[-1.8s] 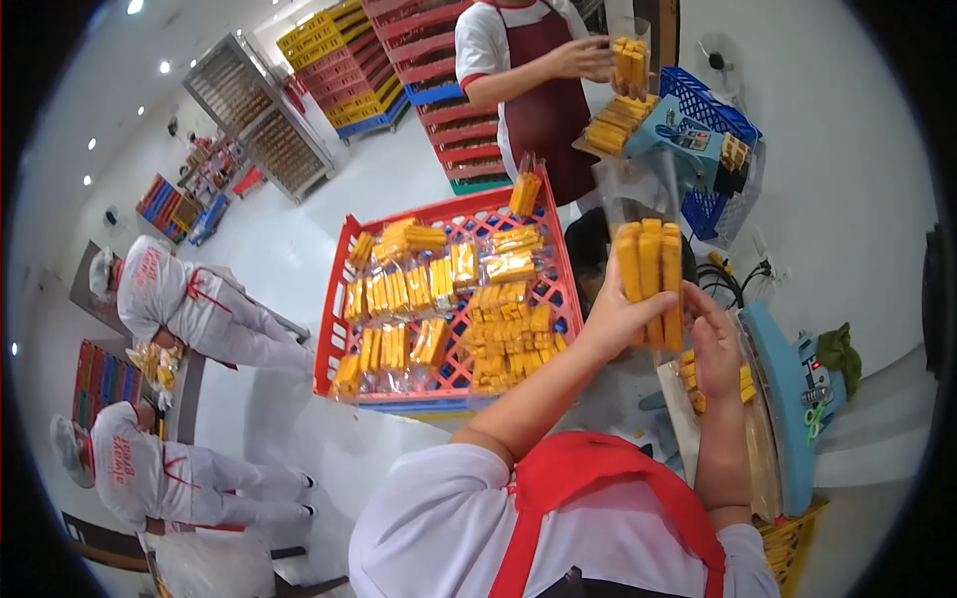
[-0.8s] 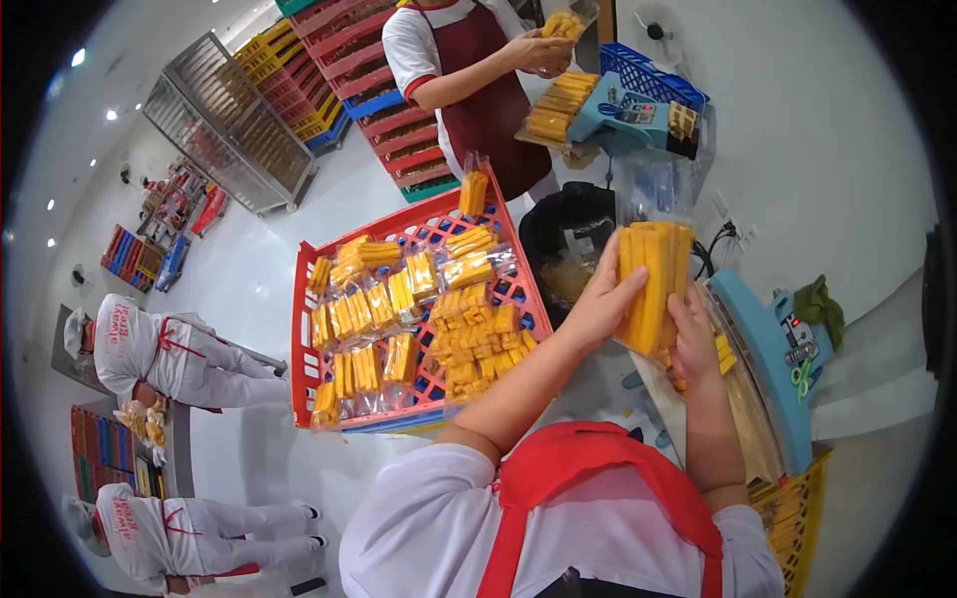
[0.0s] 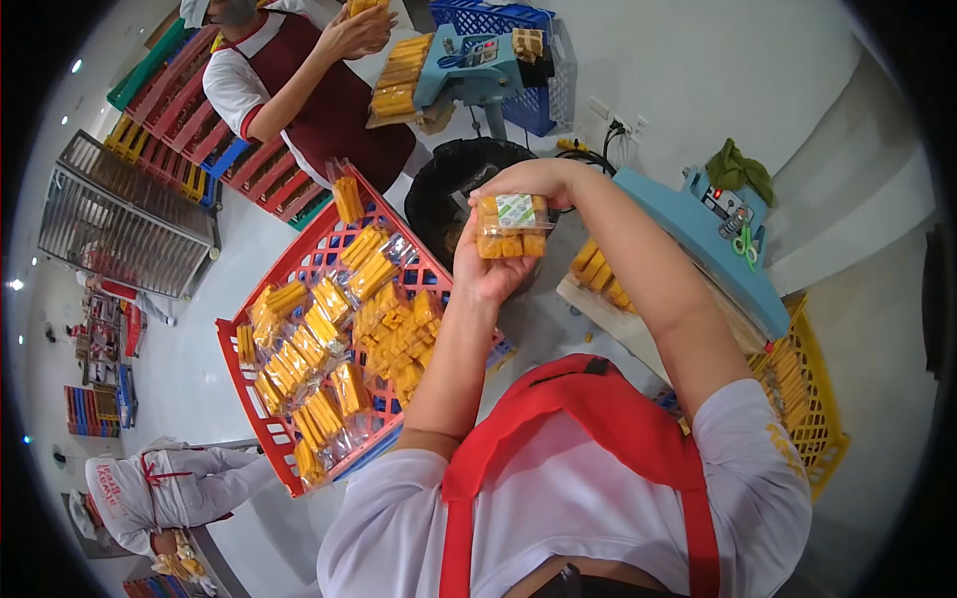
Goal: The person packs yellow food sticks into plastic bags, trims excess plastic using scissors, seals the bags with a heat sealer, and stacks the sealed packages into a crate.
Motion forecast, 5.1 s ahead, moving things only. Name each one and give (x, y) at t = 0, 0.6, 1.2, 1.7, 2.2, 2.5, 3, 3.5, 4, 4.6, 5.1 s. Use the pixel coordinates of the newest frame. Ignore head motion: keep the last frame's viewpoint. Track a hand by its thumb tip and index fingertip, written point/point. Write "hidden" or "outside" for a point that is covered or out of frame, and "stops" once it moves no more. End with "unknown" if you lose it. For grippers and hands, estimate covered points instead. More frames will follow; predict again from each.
clear bag of yellow food sticks: (511, 226) (493, 181) (514, 248) (539, 251) (533, 258) (575, 277) (524, 266) (508, 259) (564, 255) (664, 249) (732, 315)
left hand: (471, 207)/(506, 196) (481, 164)/(469, 144) (506, 248)/(510, 231) (531, 254)/(506, 237) (540, 275)/(508, 228) (558, 288)/(525, 213) (509, 275)/(480, 201) (506, 250)/(466, 207) (531, 217)/(561, 213) (642, 220)/(667, 215) (707, 326)/(725, 295)
right hand: (476, 198)/(474, 212) (527, 194)/(512, 150) (542, 257)/(534, 213) (558, 258)/(549, 219) (562, 281)/(557, 219) (568, 296)/(577, 201) (574, 291)/(538, 238) (531, 260)/(521, 198) (531, 185)/(524, 197) (692, 203)/(690, 180) (732, 345)/(745, 315)

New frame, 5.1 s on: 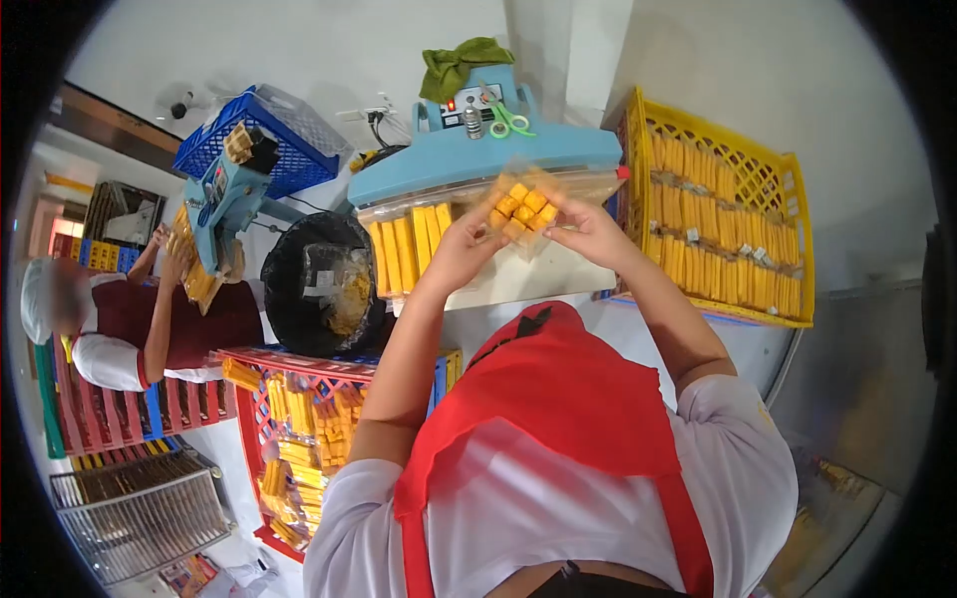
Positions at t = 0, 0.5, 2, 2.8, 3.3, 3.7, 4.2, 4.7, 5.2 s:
clear bag of yellow food sticks: (522, 208) (540, 254) (530, 238) (540, 225) (494, 232) (480, 234) (474, 244) stops
clear bag of yellow food sticks: hidden hidden hidden hidden hidden hidden (367, 412) (367, 412) (344, 434)
left hand: (507, 241)/(502, 197) (514, 217)/(520, 215) (513, 202)/(512, 197) (526, 185)/(522, 181) (446, 266)/(450, 269) (306, 435)/(306, 429) (400, 429)/(390, 425) (330, 482)/(333, 483) (358, 483)/(346, 479)
right hand: (546, 234)/(536, 193) (552, 223)/(551, 223) (547, 195)/(543, 205) (550, 202)/(548, 193) (496, 213)/(503, 194) (485, 214)/(498, 195) (481, 197)/(482, 189) (416, 396)/(396, 402) (342, 412)/(346, 408)

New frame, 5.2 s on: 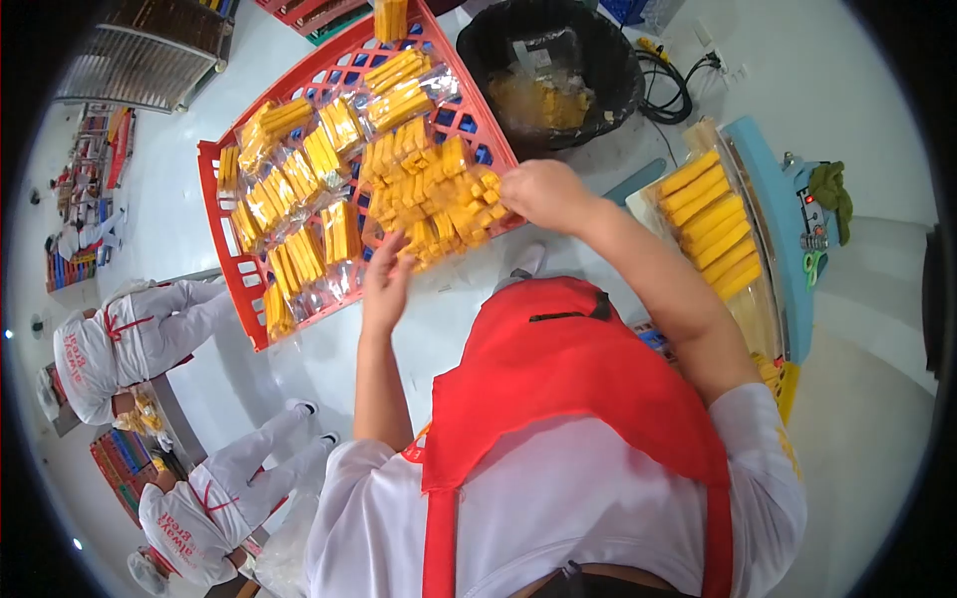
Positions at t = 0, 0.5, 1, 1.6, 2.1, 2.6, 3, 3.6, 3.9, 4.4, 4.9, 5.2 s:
clear bag of yellow food sticks: (471, 205) (603, 121) (761, 175) (716, 142) (743, 150) (821, 315) (814, 353) (764, 357) (759, 358) (755, 387) (751, 384) (743, 380)
left hand: (414, 256)/(400, 232) (642, 174)/(563, 42) (786, 232)/(758, 73) (712, 94)/(749, 111) (736, 94)/(785, 122) (836, 276)/(839, 307) (832, 326)/(831, 349) (783, 332)/(787, 325) (788, 329)/(788, 322) (786, 365)/(787, 362) (783, 364)/(791, 352) (774, 352)/(779, 349)
right hand: (514, 197)/(520, 197) (801, 138)/(793, 72) (780, 202)/(738, 161) (749, 90)/(710, 92) (803, 105)/(798, 77) (850, 311)/(846, 292) (837, 352)/(834, 331) (790, 374)/(794, 358) (785, 368)/(785, 359) (777, 388)/(779, 387) (786, 384)/(797, 375) (778, 379)/(787, 374)

